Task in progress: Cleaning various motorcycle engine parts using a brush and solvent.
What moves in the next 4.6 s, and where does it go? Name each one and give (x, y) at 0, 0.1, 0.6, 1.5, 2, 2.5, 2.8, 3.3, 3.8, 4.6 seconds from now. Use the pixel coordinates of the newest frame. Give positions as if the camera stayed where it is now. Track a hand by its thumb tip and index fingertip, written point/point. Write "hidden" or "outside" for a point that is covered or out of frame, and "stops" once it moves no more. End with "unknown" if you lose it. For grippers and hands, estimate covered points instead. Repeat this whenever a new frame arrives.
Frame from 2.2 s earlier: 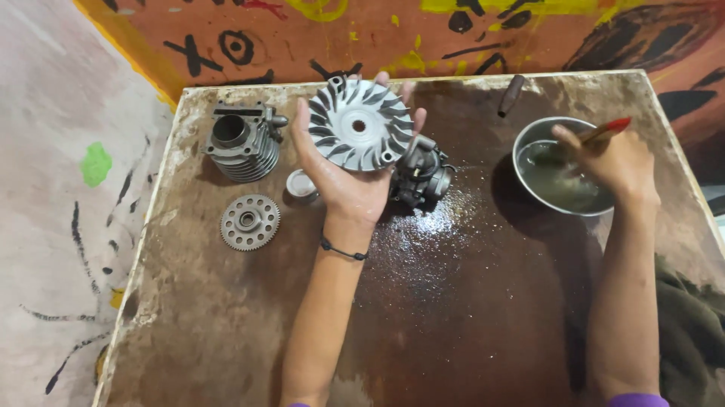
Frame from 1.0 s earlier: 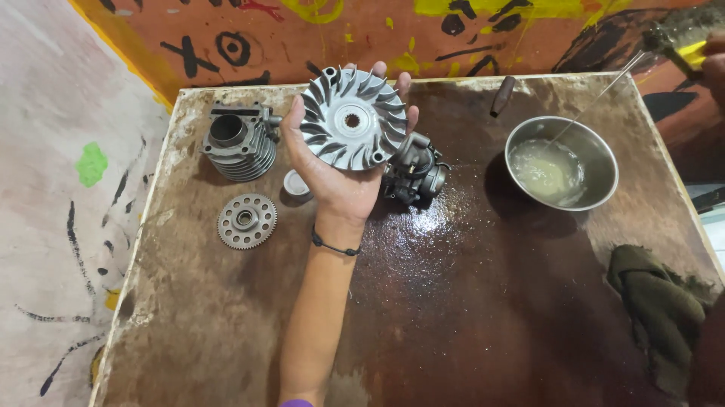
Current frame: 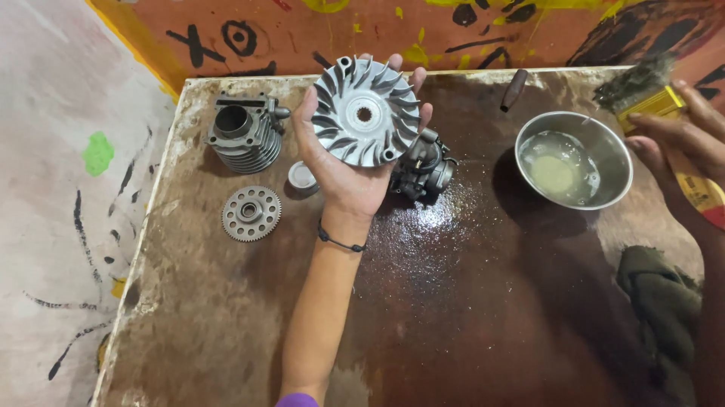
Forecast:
finned aluminium pulley disc: (365, 113) (371, 115) (392, 120) (444, 134) (450, 139) (451, 142) (448, 140) (423, 134) (428, 133) (443, 147)
yellow paintbrush with red tip: (673, 141) (679, 138) (665, 173) (553, 205) (568, 231) (528, 231) (521, 221) (509, 222) (546, 176) (539, 211)
left hand: (306, 92)/(368, 56) (313, 91)/(376, 61) (346, 93)/(409, 70) (400, 95)/(475, 91) (415, 111)/(483, 91) (413, 106)/(480, 91) (407, 103)/(468, 97) (385, 106)/(429, 81) (399, 109)/(441, 85) (421, 104)/(468, 106)
right hand: (632, 140)/(643, 121) (641, 136)/(651, 120) (626, 179)/(632, 169) (514, 208)/(520, 180) (526, 221)/(521, 208) (497, 237)/(483, 202) (498, 222)/(479, 189) (480, 211)/(481, 186) (511, 171)/(511, 144) (499, 213)/(492, 180)

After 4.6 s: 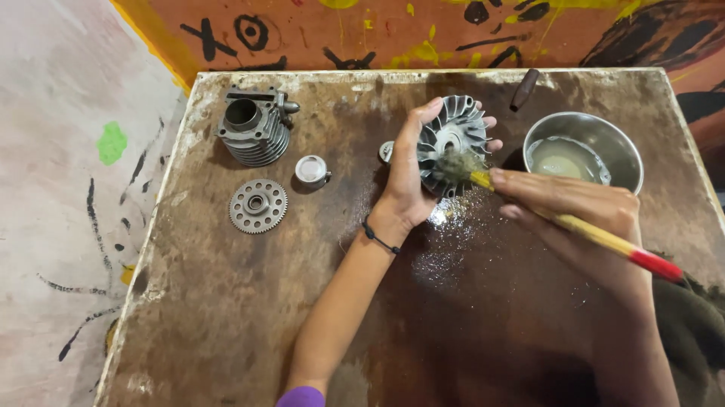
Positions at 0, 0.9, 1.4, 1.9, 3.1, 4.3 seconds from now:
finned aluminium pulley disc: (451, 145) (439, 135) (448, 135) (463, 140) (456, 130) (453, 130)
yellow paintbrush with red tip: (546, 213) (570, 200) (582, 193) (568, 201) (577, 190) (556, 202)
left hand: (430, 100)/(478, 103) (406, 96)/(462, 87) (415, 117)/(467, 77) (415, 122)/(477, 84) (453, 117)/(452, 103) (411, 101)/(467, 92)
right hand: (505, 213)/(499, 180) (528, 200)/(528, 167) (537, 174)/(532, 161) (520, 197)/(510, 180) (544, 168)/(540, 153) (519, 187)/(517, 166)

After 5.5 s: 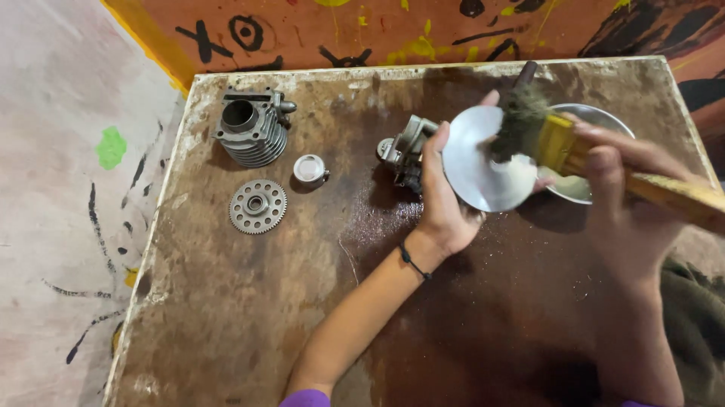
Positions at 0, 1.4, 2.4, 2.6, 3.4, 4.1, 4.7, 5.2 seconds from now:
finned aluminium pulley disc: (489, 158) (479, 158) (512, 194) (513, 188) (505, 187) (503, 188) (488, 169) (475, 163)
yellow paintbrush with red tip: (617, 167) (621, 185) (618, 185) (611, 201) (619, 185) (616, 203) (628, 173) (611, 197)
left hand: (438, 124)/(495, 101) (429, 125)/(498, 100) (485, 144)/(549, 151) (484, 144)/(549, 144) (470, 147)/(534, 145) (459, 147)/(525, 144) (432, 133)/(498, 120) (419, 132)/(488, 109)
right hand: (594, 149)/(585, 142) (580, 172)/(598, 142) (589, 183)/(607, 183) (574, 199)/(591, 199) (593, 184)/(607, 181) (591, 195)/(611, 191) (613, 170)/(622, 167) (571, 197)/(585, 190)

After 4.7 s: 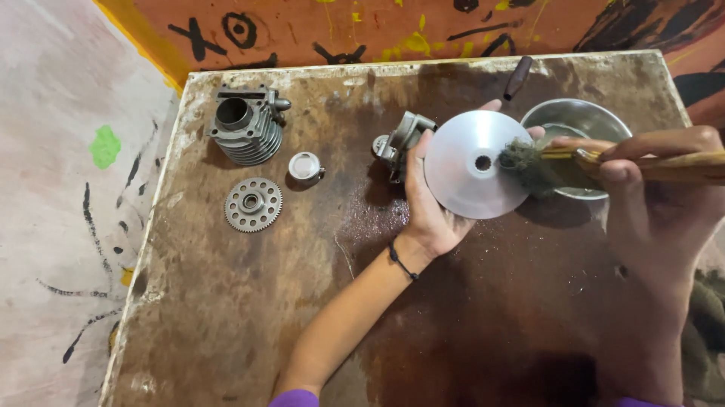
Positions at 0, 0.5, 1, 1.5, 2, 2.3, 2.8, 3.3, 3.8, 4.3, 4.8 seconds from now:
finned aluminium pulley disc: (479, 164) (467, 158) (465, 152) (461, 156) (466, 154) (467, 154) (474, 162) (485, 173) (485, 171) (483, 164) (499, 179)
yellow paintbrush with red tip: (617, 165) (600, 190) (605, 181) (572, 213) (568, 224) (563, 225) (567, 215) (577, 161) (584, 169) (554, 206) (597, 162)
left hand: (423, 129)/(489, 115) (410, 127)/(479, 104) (408, 121)/(474, 95) (404, 128)/(465, 97) (408, 124)/(470, 90) (407, 126)/(473, 99) (419, 128)/(489, 108) (449, 134)/(510, 129) (442, 133)/(505, 126) (442, 132)/(504, 122) (461, 133)/(525, 135)
right hand: (602, 163)/(611, 159) (562, 190)/(575, 183) (570, 176)/(582, 173) (521, 210)/(544, 198) (504, 216)/(524, 192) (506, 221)/(535, 202) (522, 218)/(541, 204) (562, 152)/(575, 157) (558, 158)/(581, 154) (498, 210)/(519, 193) (557, 164)/(583, 156)

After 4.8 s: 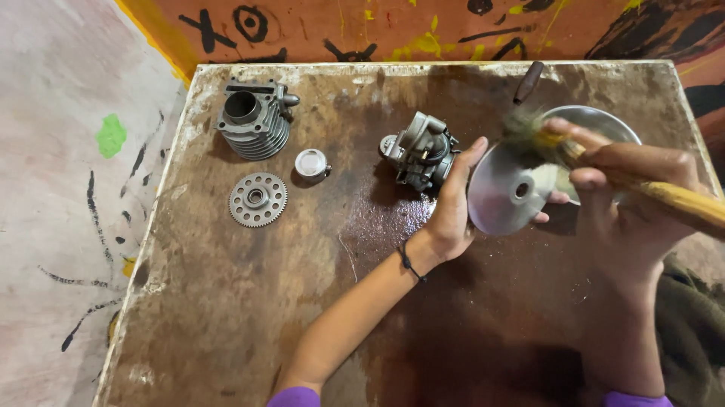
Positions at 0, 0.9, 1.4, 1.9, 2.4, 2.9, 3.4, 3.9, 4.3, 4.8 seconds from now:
finned aluminium pulley disc: (512, 185) (482, 160) (439, 134) (444, 135) (438, 134) (448, 138) (451, 142) (450, 140) (459, 144) (461, 146)
yellow paintbrush with red tip: (617, 173) (574, 197) (573, 218) (587, 197) (572, 213) (577, 211) (579, 208) (570, 205) (588, 187) (600, 201)
left hand: (477, 138)/(541, 142) (427, 125)/(494, 114) (374, 116)/(438, 84) (380, 109)/(449, 71) (375, 109)/(441, 76) (388, 111)/(455, 83) (391, 115)/(457, 86) (390, 113)/(459, 81) (402, 117)/(462, 86) (402, 120)/(467, 89)
right hand: (576, 173)/(602, 166) (535, 199)/(538, 164) (523, 210)/(527, 175) (541, 180)/(549, 159) (525, 201)/(528, 177) (523, 201)/(529, 178) (527, 199)/(534, 176) (518, 194)/(529, 177) (550, 165)/(563, 154) (551, 182)/(565, 172)

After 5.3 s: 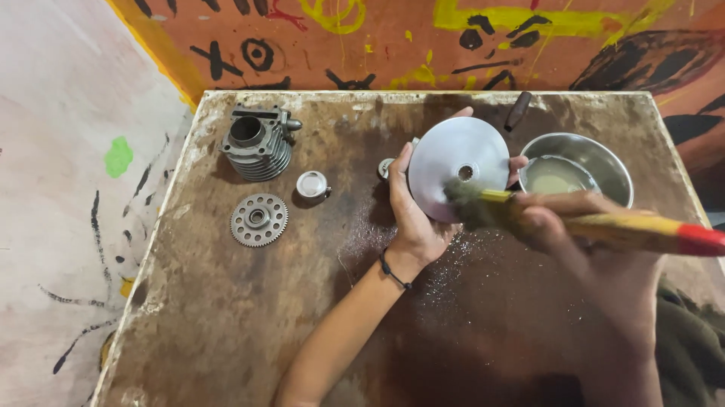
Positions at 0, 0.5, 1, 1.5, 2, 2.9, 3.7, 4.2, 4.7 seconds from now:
yellow paintbrush with red tip: (578, 219) (571, 231) (571, 241) (593, 221) (587, 231) (588, 228) (584, 258) (585, 235) (601, 210)
left hand: (405, 143)/(465, 122) (407, 138)/(476, 115) (414, 173)/(438, 128) (405, 138)/(473, 118) (404, 140)/(470, 117) (404, 144)/(461, 127) (397, 144)/(452, 128) (400, 142)/(462, 124) (404, 144)/(462, 126)
right hand: (532, 215)/(535, 203) (530, 226)/(527, 213) (531, 230)/(528, 218) (559, 218)/(556, 212) (541, 224)/(544, 211) (542, 215)/(548, 198) (537, 253)/(540, 234) (539, 231)/(547, 218) (565, 202)/(569, 188)

